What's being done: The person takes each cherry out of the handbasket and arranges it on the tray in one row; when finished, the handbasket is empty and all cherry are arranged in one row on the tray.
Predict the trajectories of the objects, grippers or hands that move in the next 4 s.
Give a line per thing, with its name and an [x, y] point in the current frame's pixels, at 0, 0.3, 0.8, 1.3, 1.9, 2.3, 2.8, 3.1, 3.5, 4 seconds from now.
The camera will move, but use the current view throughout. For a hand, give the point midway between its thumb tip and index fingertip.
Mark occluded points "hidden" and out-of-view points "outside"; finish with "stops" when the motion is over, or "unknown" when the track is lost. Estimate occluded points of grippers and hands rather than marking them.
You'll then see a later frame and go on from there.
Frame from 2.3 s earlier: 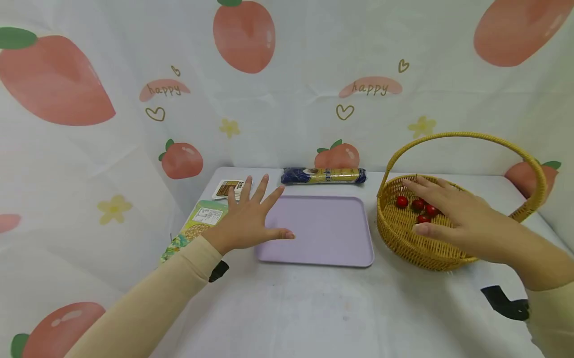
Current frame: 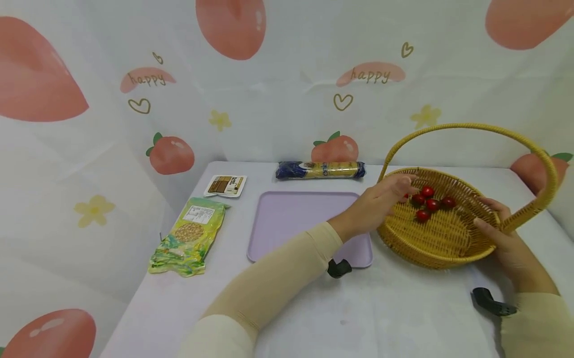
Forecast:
red cherry: [422, 216] [422, 216] [422, 216] [422, 216] [433, 209] [441, 203] [405, 187] [364, 184] [337, 188] [345, 202]
left hand: [413, 179] [424, 169] [436, 172] [444, 202] [435, 222] [448, 206] [412, 189] [373, 184] [343, 189] [350, 205]

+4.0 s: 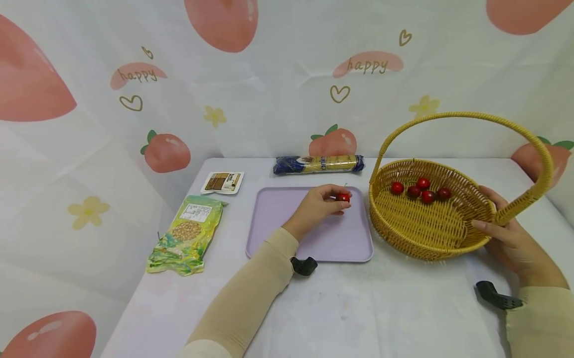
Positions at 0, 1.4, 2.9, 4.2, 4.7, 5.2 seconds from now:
red cherry: [343, 198] [359, 218] stops
left hand: [349, 200] [361, 221] [358, 187] [419, 150] [408, 157] [414, 194]

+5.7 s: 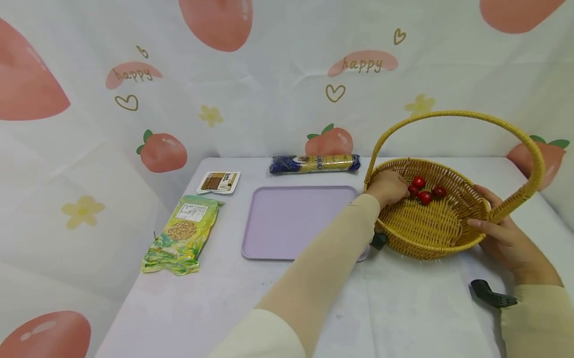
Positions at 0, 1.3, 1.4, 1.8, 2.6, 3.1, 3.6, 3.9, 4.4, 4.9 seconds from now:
red cherry: hidden [409, 181] [402, 181] [372, 190] [339, 211] [338, 216] stops
left hand: [409, 194] [412, 171] [408, 174] [377, 189] [342, 213] [341, 217] [341, 217] [340, 216] [336, 201] [332, 187]

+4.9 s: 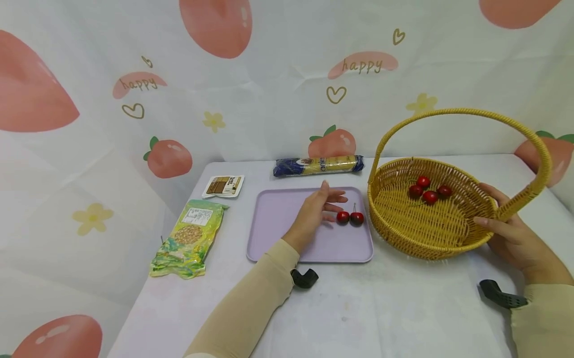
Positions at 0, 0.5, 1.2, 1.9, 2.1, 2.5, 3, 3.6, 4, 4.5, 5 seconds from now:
red cherry: [414, 192] [414, 192] [414, 192] [414, 192] [414, 192] [414, 192] hidden hidden hidden [418, 180] [414, 182]
left hand: [335, 188] [359, 176] [407, 152] [427, 149] [430, 151] [429, 160] [428, 194] [417, 197] [414, 189] [430, 181] [434, 181]

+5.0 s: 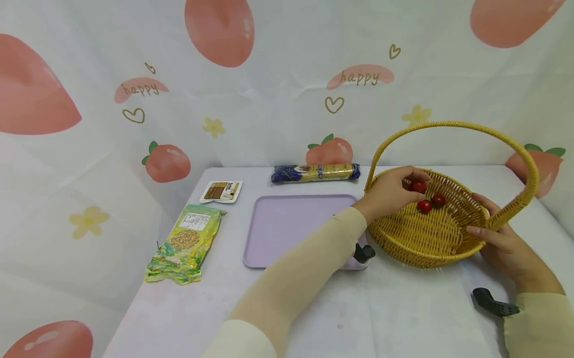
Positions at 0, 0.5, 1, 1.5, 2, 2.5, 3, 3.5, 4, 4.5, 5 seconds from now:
red cherry: [409, 190] [403, 192] [369, 197] [329, 205] [324, 217] [326, 221] stops
left hand: [428, 189] [414, 194] [377, 199] [334, 206] [327, 219] [329, 223] [329, 224] [330, 224] [330, 224] [330, 214] [317, 192]

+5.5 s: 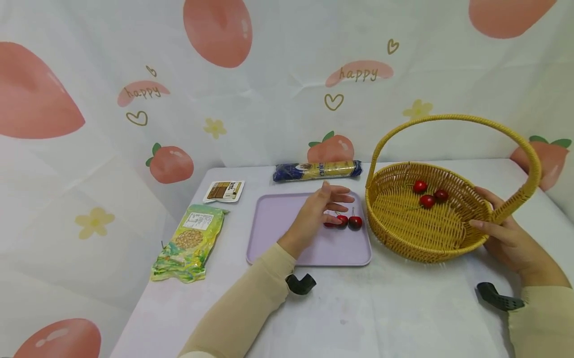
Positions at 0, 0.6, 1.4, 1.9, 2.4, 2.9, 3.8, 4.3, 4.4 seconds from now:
left hand: [340, 186] [393, 169] [444, 144] [442, 141] [443, 153] [447, 184] [438, 215] [461, 195] [467, 193]

